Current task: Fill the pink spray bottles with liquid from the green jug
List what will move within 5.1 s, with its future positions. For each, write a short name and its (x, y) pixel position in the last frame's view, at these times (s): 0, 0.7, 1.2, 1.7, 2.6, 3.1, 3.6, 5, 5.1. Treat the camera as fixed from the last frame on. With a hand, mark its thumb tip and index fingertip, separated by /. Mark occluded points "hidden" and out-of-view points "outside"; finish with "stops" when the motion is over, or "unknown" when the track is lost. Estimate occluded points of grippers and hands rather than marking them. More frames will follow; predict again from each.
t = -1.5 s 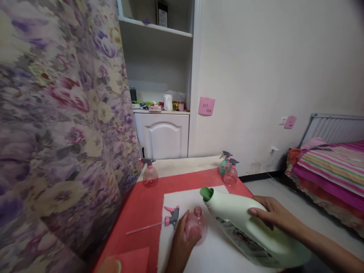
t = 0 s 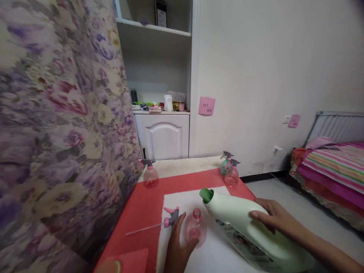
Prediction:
pale green detergent jug: (255, 232) (242, 219) (245, 221) (248, 220) (249, 215) (251, 211) stops
left hand: (193, 236)/(186, 215) (199, 219)/(199, 208) (200, 216)/(200, 210) (201, 217)/(200, 211) stops
right hand: (250, 213)/(255, 220) (248, 212)/(251, 221) (248, 214)/(253, 222) (246, 216)/(251, 217) (243, 210)/(251, 209) (242, 209)/(252, 206) (242, 208)/(249, 204) stops

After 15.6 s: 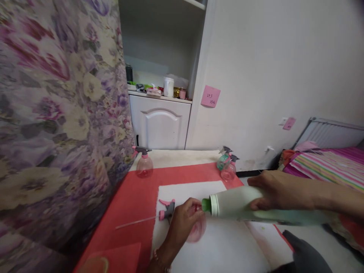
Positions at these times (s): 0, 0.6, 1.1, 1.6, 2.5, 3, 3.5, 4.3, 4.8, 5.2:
pale green detergent jug: (262, 207) (258, 212) (210, 176) stops
clear pink spray bottle: (195, 225) (195, 225) (194, 221) (195, 221) (221, 242) (218, 244) (220, 242) (220, 241) (220, 243) (215, 243)
grey and pink spray head with tube: (168, 210) (168, 210) (168, 210) (168, 210) (168, 210) (173, 202) (180, 192) (215, 204) (217, 210) (214, 213)
left hand: (202, 213)/(204, 208) (199, 211)/(201, 204) (195, 229)/(193, 203) (199, 229)/(192, 203) (234, 264)/(210, 222) unknown
right hand: (254, 205)/(260, 201) (258, 190)/(266, 200) (215, 176)/(217, 178) (228, 200)/(228, 190) (226, 259)/(221, 221) (224, 265)/(220, 222) (225, 258)/(220, 222) (226, 263)/(222, 221) (225, 261)/(222, 221) (218, 246)/(216, 222)

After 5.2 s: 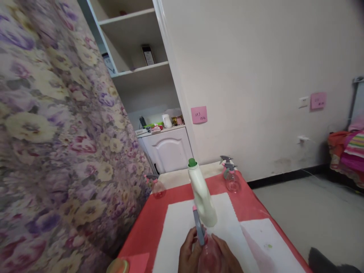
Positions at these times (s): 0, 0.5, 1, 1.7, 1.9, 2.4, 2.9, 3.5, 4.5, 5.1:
clear pink spray bottle: (209, 256) (211, 257) (211, 256) (209, 259) (210, 262) (209, 261) (207, 262) (207, 262) (209, 261) (209, 264)
grey and pink spray head with tube: (198, 226) (199, 225) (199, 223) (202, 225) (203, 227) (204, 225) stops
left hand: (204, 236)/(204, 229) (203, 238)/(204, 227) (202, 237)/(203, 225) (203, 240)/(207, 227) (204, 242)/(207, 226) (205, 246)/(205, 226) (200, 228)/(203, 230) (204, 227)/(203, 235) stops
right hand: (212, 260)/(211, 236) outside/(212, 235) outside/(214, 235) (218, 250)/(213, 232) (208, 243)/(203, 227) (209, 244)/(201, 231) (206, 242)/(203, 235) (207, 243)/(205, 239) (204, 241)/(203, 237) (204, 243)/(206, 234)

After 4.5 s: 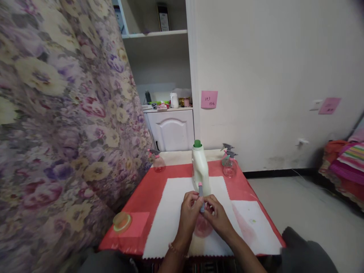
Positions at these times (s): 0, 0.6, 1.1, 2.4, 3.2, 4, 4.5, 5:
left hand: (202, 198)/(202, 204) (202, 199)/(201, 203) (202, 198)/(201, 203) (202, 198)/(202, 203) (202, 199)/(201, 204) (203, 199)/(202, 203) (196, 198)/(201, 201) (192, 213)/(198, 212)
right hand: (201, 209)/(200, 206) (200, 210)/(202, 204) (201, 209)/(199, 205) (201, 209)/(202, 203) (199, 210)/(200, 201) (202, 208)/(200, 202) (206, 225)/(209, 206) (213, 223)/(212, 209)

